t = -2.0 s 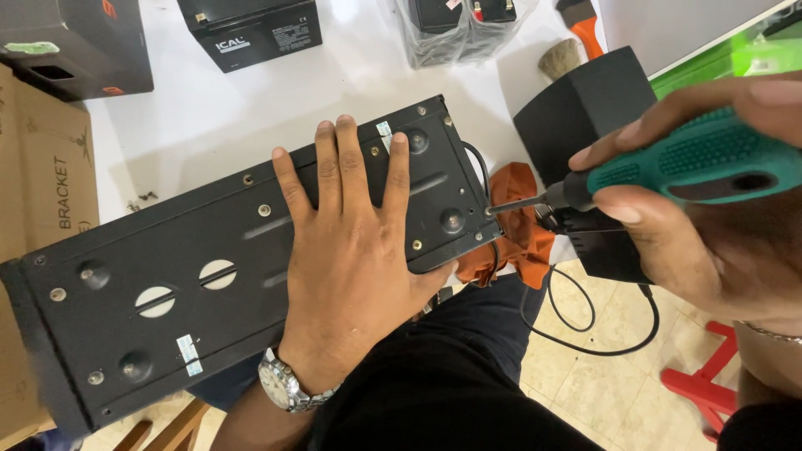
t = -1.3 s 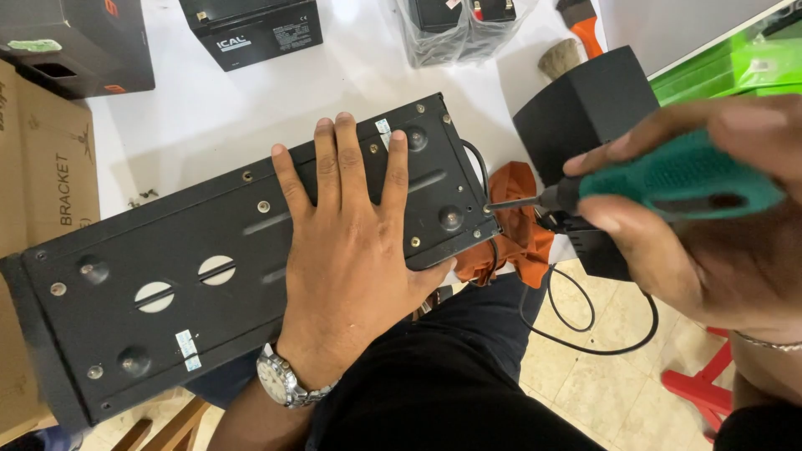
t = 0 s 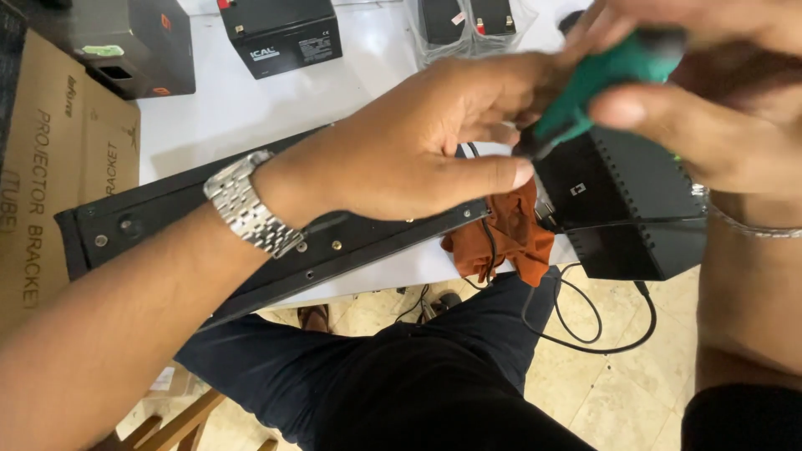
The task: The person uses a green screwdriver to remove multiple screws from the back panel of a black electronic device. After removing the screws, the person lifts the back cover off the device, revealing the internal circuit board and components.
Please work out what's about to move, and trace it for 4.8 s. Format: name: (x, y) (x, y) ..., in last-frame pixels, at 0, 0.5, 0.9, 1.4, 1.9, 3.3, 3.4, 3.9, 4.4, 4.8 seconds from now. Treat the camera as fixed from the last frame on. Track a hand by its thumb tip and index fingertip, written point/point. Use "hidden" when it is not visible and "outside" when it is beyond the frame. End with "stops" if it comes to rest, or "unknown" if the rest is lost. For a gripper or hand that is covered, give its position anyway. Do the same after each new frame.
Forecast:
green screwdriver: (586, 98) (569, 122) (574, 133) (566, 95) (580, 126) (535, 69) (582, 103) (526, 160) (528, 170) (516, 159)
left hand: (534, 172)/(573, 122) (568, 181)/(557, 163) (573, 185)/(574, 163) (561, 174)/(556, 153) (567, 179)/(572, 155) (538, 149)/(528, 158) (544, 169)/(545, 167) (538, 188)/(528, 187) (531, 190)/(537, 179) (532, 183)/(520, 179)
right hand: (597, 109)/(593, 50) (588, 163)/(608, 74) (577, 201)/(598, 107) (520, 157)/(568, 28) (627, 144)/(623, 57) outside/(578, 27) outside/(617, 65) (660, 22)/(653, 125) (758, 108)/(723, 168) (640, 70)/(628, 98)

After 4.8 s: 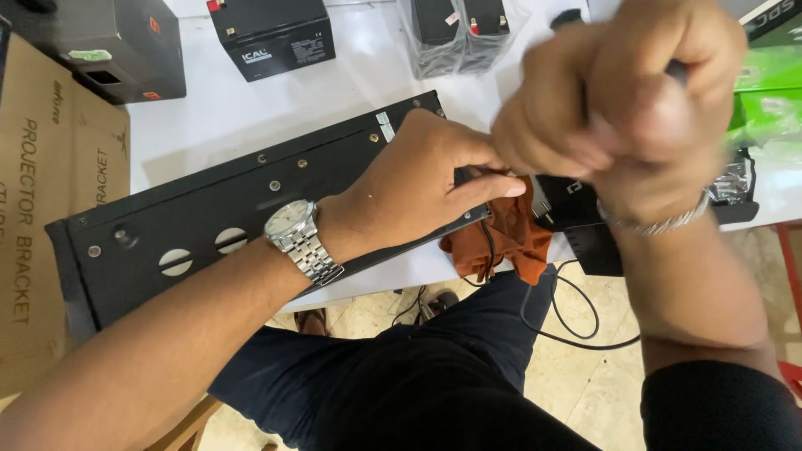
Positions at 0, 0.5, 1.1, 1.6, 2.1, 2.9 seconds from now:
green screwdriver: (511, 172) (551, 131) (589, 114) (654, 107) (615, 67) outside
left hand: (527, 192)/(514, 188) (518, 196)/(479, 186) (490, 206)/(492, 195) (484, 175)/(473, 163) (162, 137)/(162, 117) (374, 69)/(346, 78)
right hand: (639, 90)/(625, 113) (614, 137)/(562, 60) (636, 102)/(593, 30) (692, 119)/(700, 35) unknown

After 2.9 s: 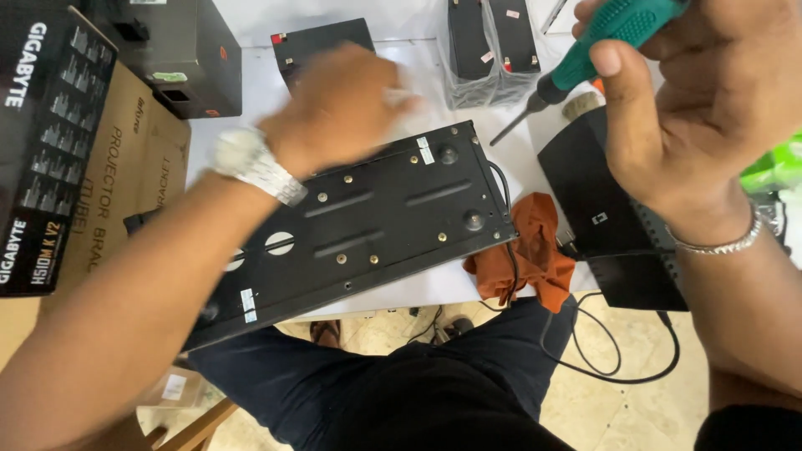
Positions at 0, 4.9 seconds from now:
green screwdriver: (583, 60) (539, 62)
left hand: (413, 107)/(386, 113) (510, 134)/(494, 138)
right hand: (611, 40)/outside (596, 27)/(598, 24)

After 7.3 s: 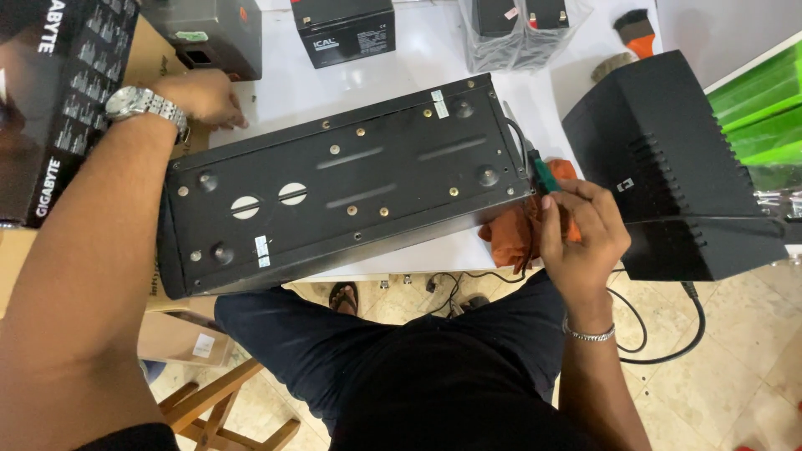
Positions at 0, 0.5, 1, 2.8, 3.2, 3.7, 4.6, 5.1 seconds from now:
green screwdriver: (541, 172) (532, 168) hidden (696, 214) (698, 218) (700, 209) (629, 117) (553, 155)
long black metal electronic device: (343, 183) (343, 183) (322, 190) (290, 212) (323, 216) (325, 215) (331, 204) (324, 206)
left hand: (249, 123)/(234, 127) (289, 125)/(278, 70) (345, 264)/(302, 247) (464, 242)/(484, 209) (490, 248)/(513, 225) (489, 252)/(513, 226) (493, 232)/(489, 205) (496, 241)/(495, 204)
right hand: (551, 194)/(553, 196) (503, 223)/(526, 202) (481, 221)/(531, 188) (801, 220)/(782, 179) (689, 220)/(715, 169) (647, 215)/(706, 173) (589, 64)/(620, 75) (571, 112)/(524, 129)

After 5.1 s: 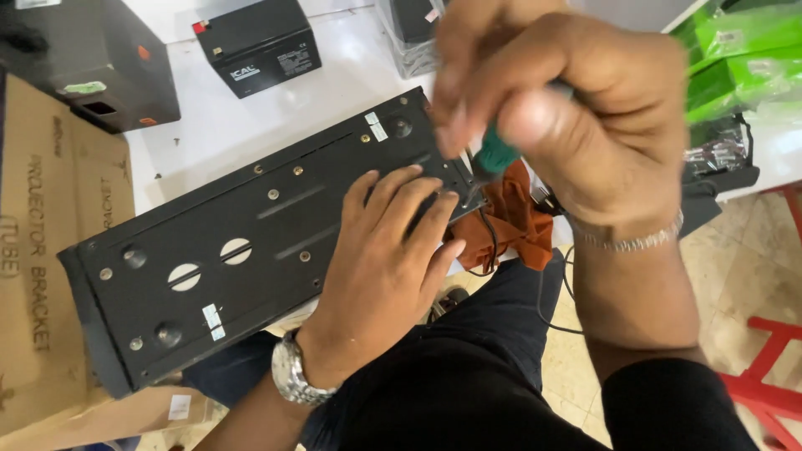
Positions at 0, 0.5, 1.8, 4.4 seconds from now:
green screwdriver: (497, 150) (509, 129) (477, 144) (479, 191)
left hand: (459, 236)/(452, 200) (481, 190)/(503, 146) (497, 188)/(494, 181) (492, 203)/(485, 206)
right hand: (506, 107)/(463, 128) outside/(515, 49) (482, 58)/(436, 97) (634, 125)/(563, 59)

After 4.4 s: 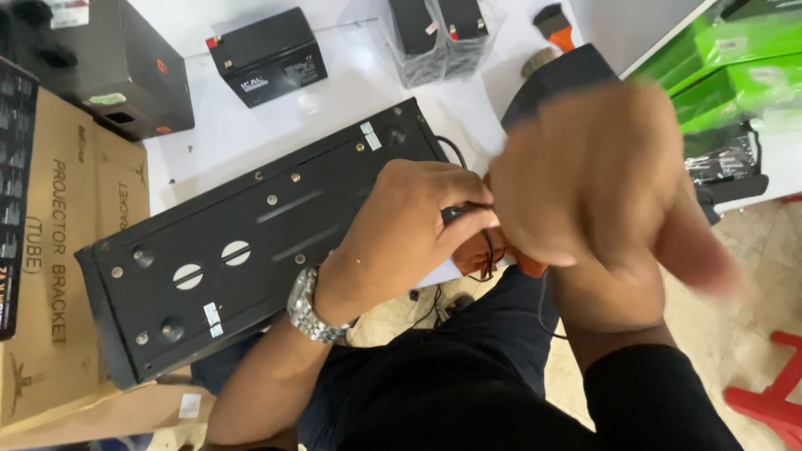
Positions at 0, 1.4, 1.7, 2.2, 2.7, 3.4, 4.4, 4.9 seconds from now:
green screwdriver: (486, 203) (518, 139) (515, 129) (518, 183) (552, 168) (633, 219) (483, 230) (472, 237)
long black metal electronic device: (272, 238) (277, 241) (278, 241) (279, 237) (275, 244) (270, 245) (287, 223) (297, 216)
left hand: (497, 213)/(490, 215) (455, 236)/(458, 216) (457, 231)/(454, 222) (459, 223)/(448, 215) (464, 225)/(457, 218) (444, 205)/(440, 226) (442, 199)/(444, 210) (454, 210)/(448, 204)
right hand: (638, 143)/(570, 80) (539, 130)/(523, 60) (487, 155)/(516, 51) (501, 202)/(537, 122) (581, 180)/(615, 88) (743, 244)/(733, 172) (445, 230)/(470, 197) (445, 227)/(464, 203)

